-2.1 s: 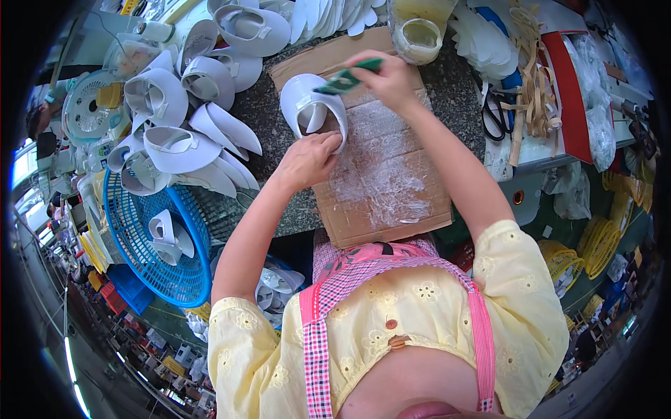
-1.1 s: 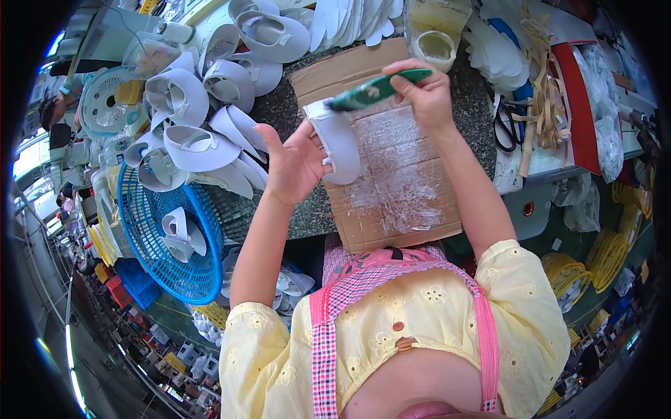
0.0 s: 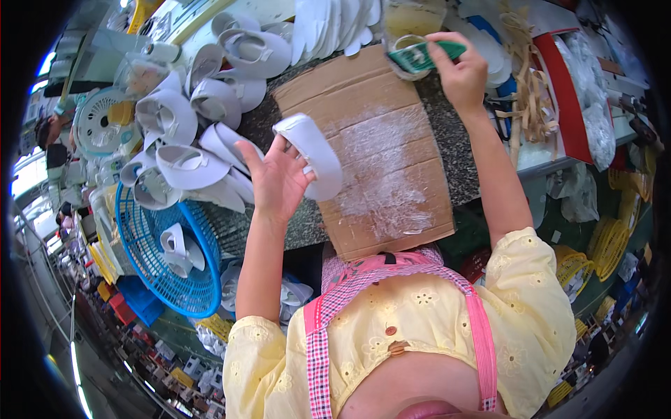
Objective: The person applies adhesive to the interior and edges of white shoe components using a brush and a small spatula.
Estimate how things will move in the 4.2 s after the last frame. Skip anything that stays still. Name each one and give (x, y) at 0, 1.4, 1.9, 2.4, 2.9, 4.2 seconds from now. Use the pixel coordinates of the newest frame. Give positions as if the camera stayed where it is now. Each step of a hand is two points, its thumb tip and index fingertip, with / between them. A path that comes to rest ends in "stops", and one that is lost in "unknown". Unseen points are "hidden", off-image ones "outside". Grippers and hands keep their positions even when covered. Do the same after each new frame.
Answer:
green glue brush: (425, 57) (360, 169) (452, 52) (441, 77) (349, 92) (321, 137)
white shoe upper: (311, 155) (304, 135) (289, 140) (277, 122) (317, 113) (304, 123)
left hand: (242, 138)/(304, 122) (249, 119)/(291, 106) (303, 175)/(292, 159) (246, 146)/(239, 142) (289, 145)/(285, 133) (287, 139)/(269, 133)
right hand: (428, 45)/(428, 41) (370, 145)/(366, 144) (457, 55)/(455, 47) (459, 70)/(457, 62) (349, 94)/(342, 89) (325, 135)/(318, 134)

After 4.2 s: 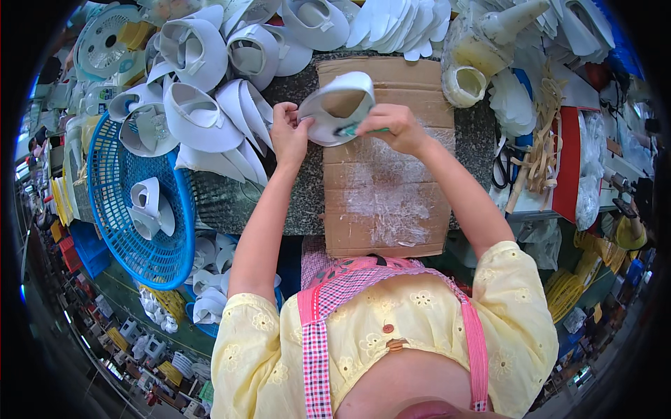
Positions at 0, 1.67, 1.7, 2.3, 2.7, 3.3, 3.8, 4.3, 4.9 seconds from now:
green glue brush: (362, 129) (414, 111) (413, 112) (435, 106) (450, 117) (453, 128) (476, 124) (487, 103) (381, 97)
white shoe upper: (337, 108) (388, 115) (391, 112) (413, 114) (384, 97) (142, 136) (150, 131) (161, 125) (161, 125)
white shoe upper: (201, 118) (201, 118) (201, 118) (201, 118) (201, 118) (201, 118) (166, 101) (338, 104) (344, 117)
left hand: (313, 118)/(297, 106) (362, 99)/(363, 79) (372, 97)/(377, 78) (401, 98)/(405, 75) (344, 65)/(354, 44) (162, 132)/(148, 124) (113, 105)/(111, 87) (336, 121)/(326, 96) (349, 142)/(348, 119)
right hand: (366, 129)/(361, 125) (410, 118)/(408, 107) (413, 120)/(409, 109) (437, 108)/(437, 101) (469, 105)/(463, 99) (472, 117)/(468, 109) (492, 115)/(490, 109) (497, 106)/(499, 101) (389, 96)/(385, 90)

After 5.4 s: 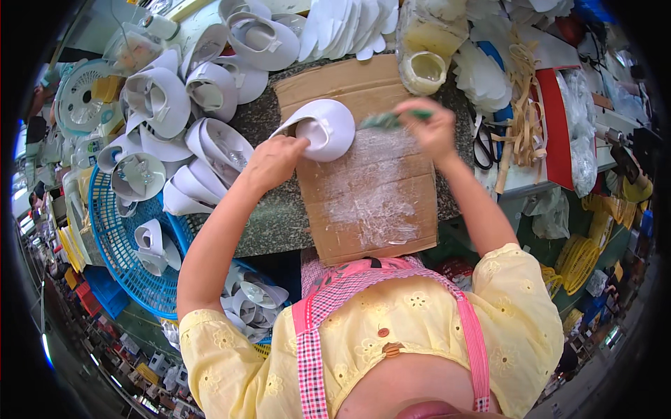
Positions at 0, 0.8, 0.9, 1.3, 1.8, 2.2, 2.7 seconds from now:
green glue brush: (393, 119) (364, 153) (374, 106) (443, 72) (434, 114) (381, 121) (356, 140)
white shoe upper: (316, 130) (323, 124) (322, 119) (297, 114) (309, 136) (330, 140) (314, 133)
left hand: (302, 159)/(304, 143) (267, 111)/(314, 105) (262, 111)/(313, 102) (323, 112)/(318, 126) (332, 139)/(335, 126) (255, 125)/(333, 115) (223, 115)/(308, 99)
right hand: (402, 115)/(400, 107) (374, 128)/(370, 125) (380, 107)/(378, 102) (447, 67)/(445, 63) (450, 103)/(447, 98) (407, 100)/(404, 93) (374, 137)/(370, 134)

